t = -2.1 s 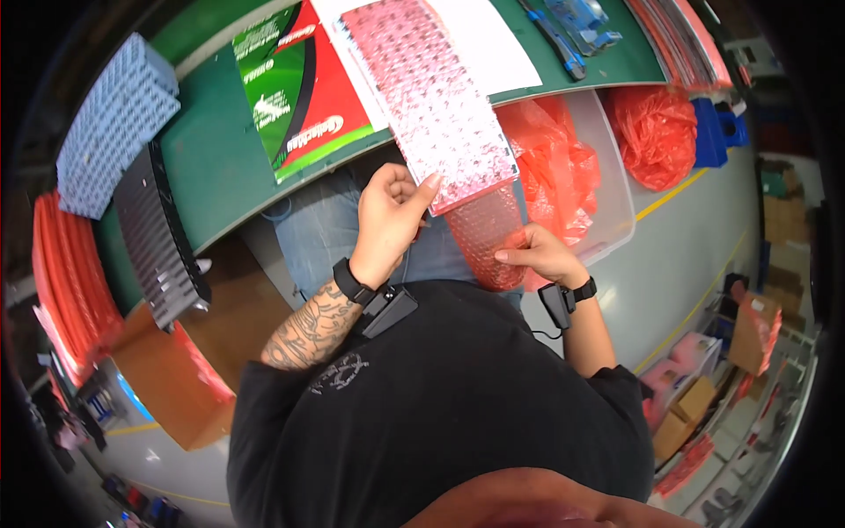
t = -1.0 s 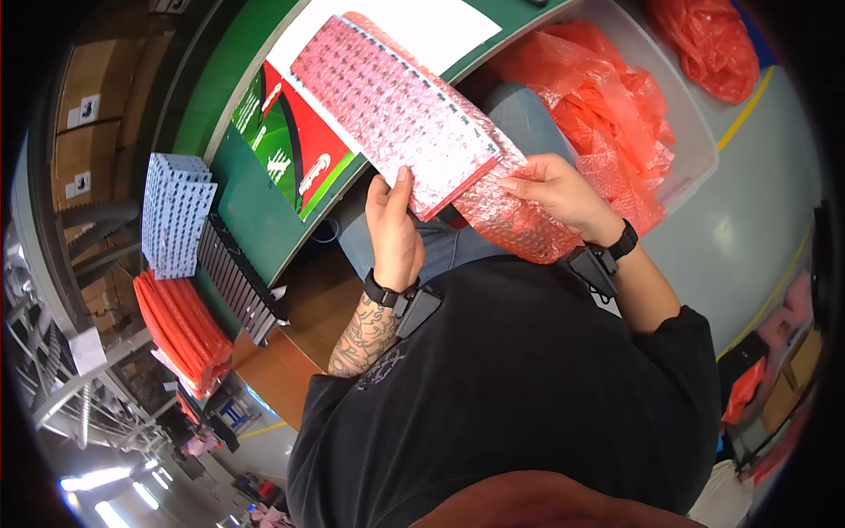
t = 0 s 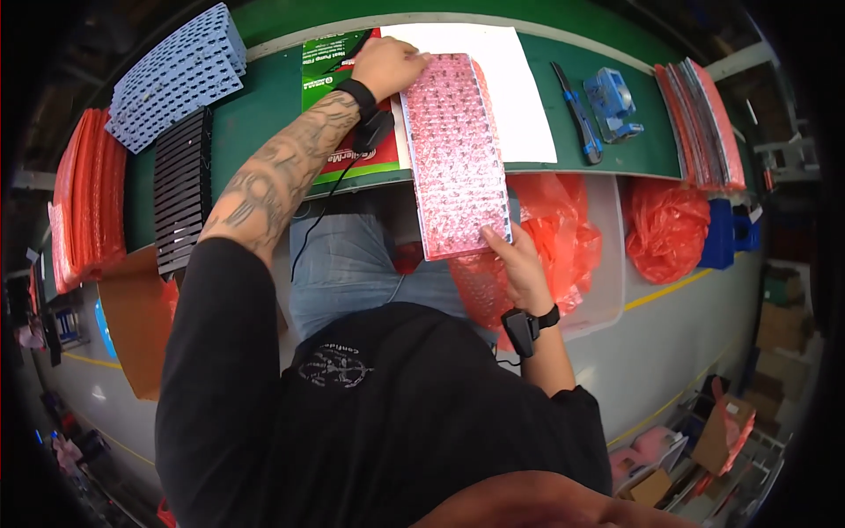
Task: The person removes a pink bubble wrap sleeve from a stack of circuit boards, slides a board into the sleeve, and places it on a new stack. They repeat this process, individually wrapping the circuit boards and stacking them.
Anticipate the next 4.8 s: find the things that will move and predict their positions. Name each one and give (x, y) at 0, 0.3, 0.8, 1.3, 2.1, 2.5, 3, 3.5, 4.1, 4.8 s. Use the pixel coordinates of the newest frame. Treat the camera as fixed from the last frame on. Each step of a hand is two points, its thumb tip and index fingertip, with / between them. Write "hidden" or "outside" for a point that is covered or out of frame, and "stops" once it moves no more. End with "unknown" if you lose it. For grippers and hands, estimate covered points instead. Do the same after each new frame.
stack of circuit boards layered in pink bubble wrap: (456, 156) (457, 160) (459, 124) (488, 127) (451, 122) (442, 112) (437, 129) (430, 142) (432, 156) (438, 155)
long pink bubble wrap strip: (482, 288) (489, 292) (482, 288) (484, 291) (480, 248) (472, 250) (476, 264) (452, 275) (467, 277) (481, 280)
left hand: (427, 54)/(414, 45) (423, 51)/(420, 56) (424, 8)/(421, 21) (432, 4)/(451, 21) (383, 81)/(391, 82) (427, 227)/(429, 177) (412, 216)/(404, 193) (401, 202)/(404, 206) (411, 195)/(421, 185) (420, 194)/(430, 186)
right hand: (485, 231)/(476, 219) (497, 230)/(487, 216) (496, 214)/(479, 215) (506, 205)/(471, 204) (478, 179)/(477, 151) (474, 187)/(474, 164) (474, 194)/(470, 174) (445, 213)/(448, 185) (470, 273)/(460, 255) (495, 296)/(489, 269)

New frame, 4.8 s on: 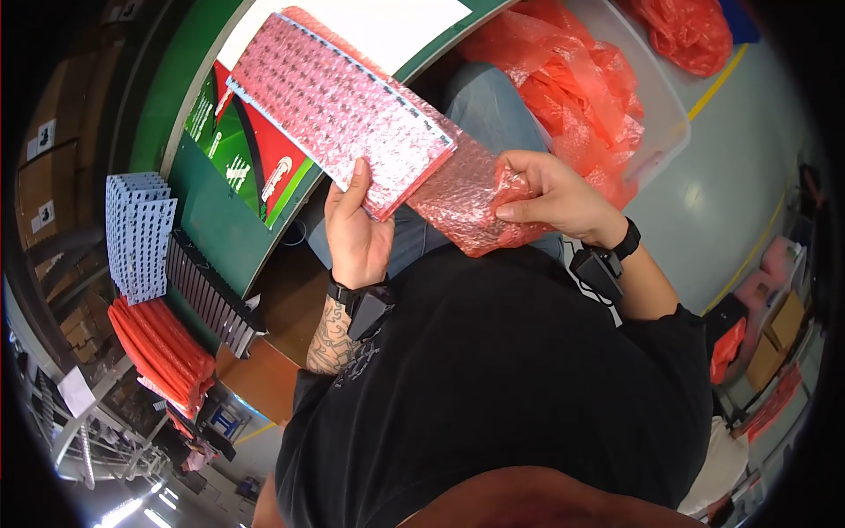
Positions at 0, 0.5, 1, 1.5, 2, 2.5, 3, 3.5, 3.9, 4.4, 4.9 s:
stack of circuit boards layered in pink bubble wrap: (343, 112) (341, 111) (345, 80) (357, 49) (382, 40) (351, 102) (363, 109) (341, 102) (338, 75) (319, 84) (312, 97)
long pink bubble wrap strip: (475, 205) (489, 200) (492, 200) (481, 186) (469, 171) (452, 215) (462, 216) (458, 202) (467, 184) (452, 185) (441, 190)
light blue circuit board: (143, 244) (143, 244) (143, 244) (143, 244) (143, 244) (143, 244) (143, 244) (143, 244) (143, 244) (132, 235) (127, 274)
left hand: (355, 162)/(365, 143) (357, 164)/(365, 141) (361, 234)/(359, 143) (427, 245)/(407, 129) (399, 241)/(380, 149) (355, 200)/(365, 157) (363, 204)/(363, 160) (355, 199)/(360, 162) (255, 247)/(253, 231) (138, 253)/(125, 244) (117, 311)/(112, 306)
right hand: (502, 214)/(480, 186) (460, 152)/(447, 139) (452, 122)/(439, 116) (470, 116)/(456, 138) (443, 95)/(444, 126) (418, 112)/(408, 135) (427, 108)/(408, 129) (426, 101)/(399, 120) (423, 104)/(419, 104) (406, 107)/(396, 115) (389, 117)/(379, 124)

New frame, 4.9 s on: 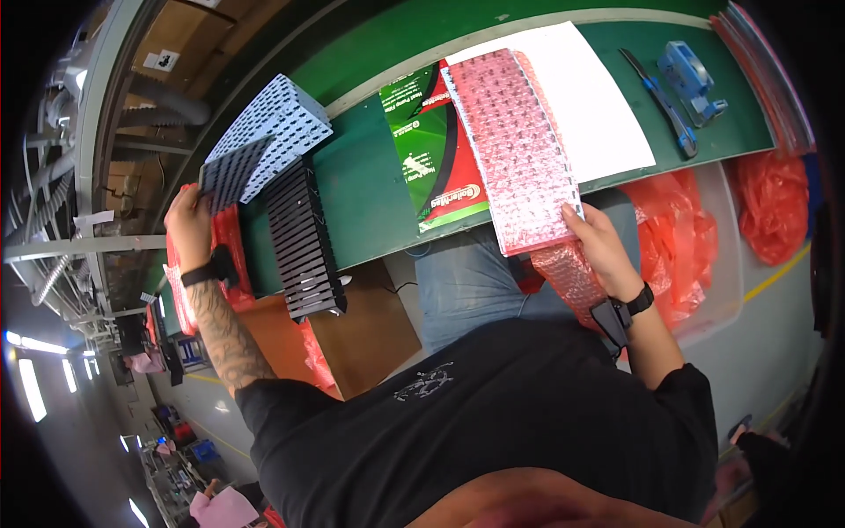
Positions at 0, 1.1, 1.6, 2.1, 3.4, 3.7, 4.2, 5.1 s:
stack of circuit boards layered in pink bubble wrap: (515, 152) (524, 158) (529, 158) (524, 157) (526, 169) (524, 172) (524, 170) (523, 144)
long pink bubble wrap strip: (570, 280) (570, 278) (569, 280) (568, 280) (574, 283) (571, 285) (581, 296) (608, 251)
light blue circuit board: (235, 172) (515, 153) (511, 152) (514, 155) (523, 166) (520, 168) (520, 167) (515, 138)
left hand: (204, 195)/(202, 187) (468, 166)/(483, 151) (464, 185)/(456, 152) (488, 206)/(465, 175) (518, 257)/(518, 241) (535, 248)/(543, 240) (551, 290)/(565, 288) (466, 74)/(447, 56)
right hand: (566, 205)/(549, 205) (579, 213)/(555, 203) (559, 234)/(549, 209) (558, 231)/(547, 210) (571, 225)/(556, 223) (577, 248)/(563, 242) (602, 334)/(595, 312) (667, 187)/(632, 167)

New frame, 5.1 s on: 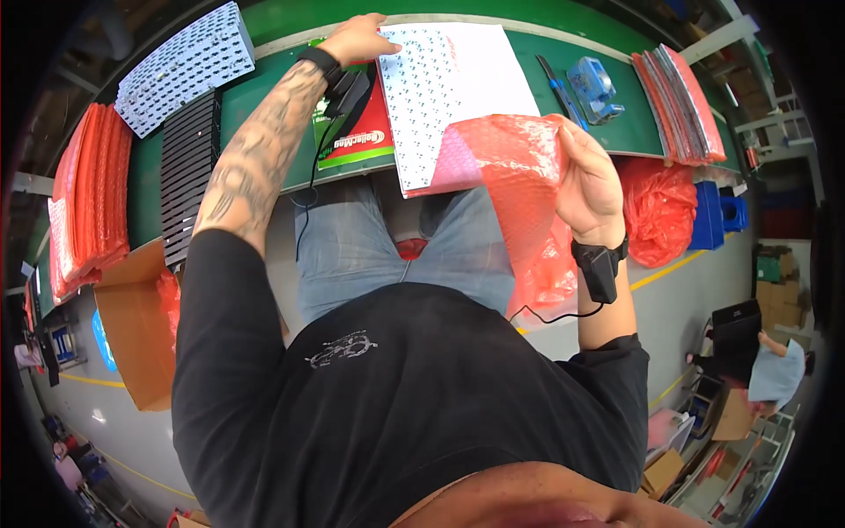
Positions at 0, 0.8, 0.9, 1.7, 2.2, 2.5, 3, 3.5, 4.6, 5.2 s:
stack of circuit boards layered in pink bubble wrap: (429, 112) (422, 124) (421, 114) outside (475, 73) (466, 97) (459, 111) stops
long pink bubble wrap strip: (515, 178) (494, 155) (491, 156) (488, 135) (479, 185) (487, 211) (492, 232) (507, 261) (625, 142) (565, 73)
light blue circuit board: (422, 106) (413, 120) (414, 109) hidden hidden hidden hidden hidden hidden hidden
left hand: (399, 41)/(385, 25) (393, 68)/(377, 59) (396, 57)/(394, 54) outside (428, 101)/(445, 84) (431, 148)/(445, 128) (440, 175)/(453, 153) (475, 218)/(501, 197) outside outside
right hand: (571, 128)/(543, 112) (523, 114)/(500, 103) (521, 117)/(501, 107) (504, 46)/(485, 39) (497, 177)/(482, 168) (504, 211)/(491, 199) (500, 235)/(485, 205) (528, 299)/(521, 257) (669, 308)/(648, 258) (626, 188)/(605, 133)

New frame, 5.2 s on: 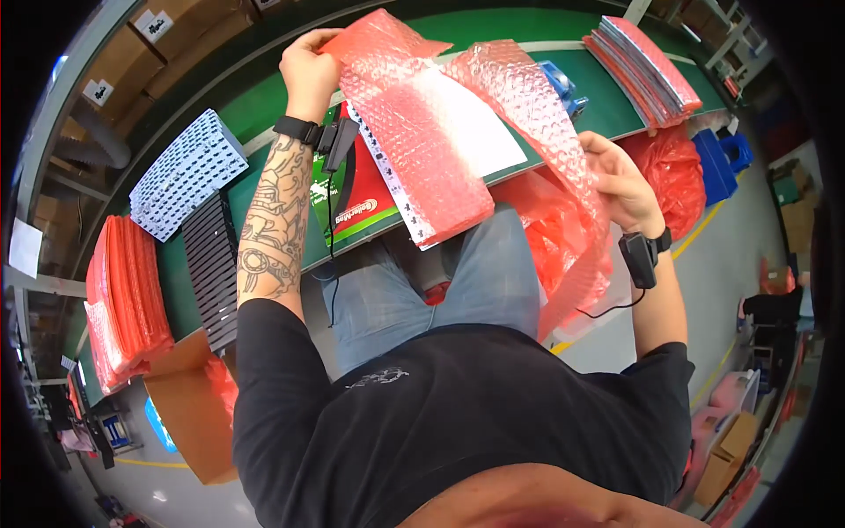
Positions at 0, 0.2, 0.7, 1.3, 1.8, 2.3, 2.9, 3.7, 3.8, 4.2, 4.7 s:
stack of circuit boards layered in pink bubble wrap: (420, 158) (420, 158) (420, 158) (420, 158) (420, 158) (420, 158) (401, 157) (496, 192) (516, 195) (563, 185) (552, 159)
long pink bubble wrap strip: (508, 92) (482, 111) (486, 178) (419, 34) (351, 50) (312, 93) (297, 89) (341, 93) (351, 88) (279, 103) (417, 71)
left hand: (339, 44)/(344, 33) (341, 20)/(344, 13) (318, 40)/(313, 37) (358, 76)/(347, 84) (346, 87)/(339, 90) (347, 85)/(345, 82) (327, 79)/(324, 74) (353, 91)/(354, 102) (360, 99)/(360, 110) (390, 94)/(390, 61) (431, 76)/(432, 72)
right hand: (596, 180)/(565, 134) (590, 231)/(557, 190) (636, 303)/(625, 285) outside outside outside (451, 186)/(438, 190) (555, 258)/(521, 213) (575, 264)/(539, 215) (608, 253)/(563, 200) (607, 221)/(560, 163)

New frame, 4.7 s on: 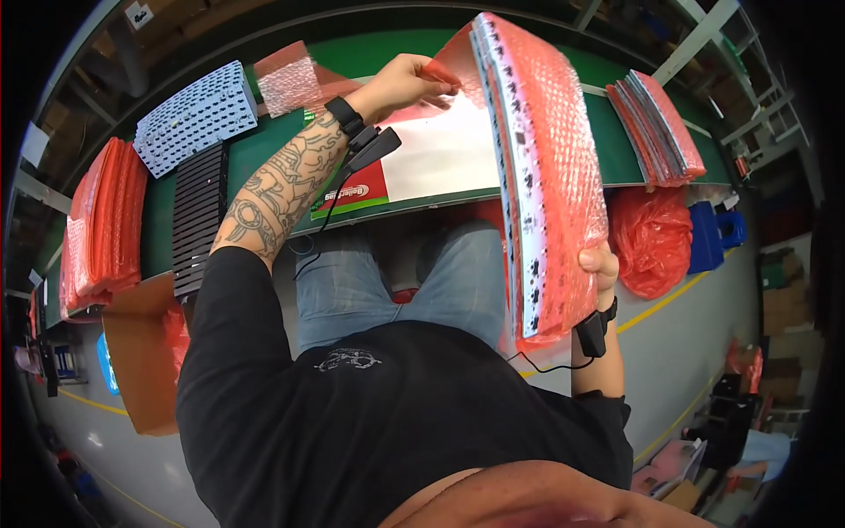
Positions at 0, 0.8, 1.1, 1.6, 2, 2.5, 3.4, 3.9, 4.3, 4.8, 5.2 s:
stack of circuit boards layered in pink bubble wrap: (544, 178) (563, 130) (571, 91) (551, 72) (547, 65) (557, 68) (480, 120) (449, 188) (458, 206) (447, 220) (441, 231)
long pink bubble wrap strip: (442, 77) (461, 116) (477, 128) (476, 196) (486, 206) (487, 213) (459, 226) (434, 120) (446, 166) (441, 193) (435, 203)
left hand: (453, 86)/(455, 83) (467, 153)/(474, 120) (471, 192)/(485, 171) (479, 221)/(498, 174) (477, 244)/(496, 219) (464, 282)/(480, 261) (408, 151)/(436, 112) (404, 63)/(402, 64) (411, 94)/(410, 95) (398, 118)/(395, 117) (396, 121)/(393, 117)
right hand: (585, 256)/(553, 193) (595, 196)/(565, 140) (593, 153)/(574, 109) (570, 129)/(553, 97) (573, 103)/(550, 78) (563, 100)/(553, 79) (485, 156)/(483, 135) (475, 226)/(468, 191) (493, 241)/(483, 206) (480, 255)/(469, 223) (481, 259)/(465, 236)

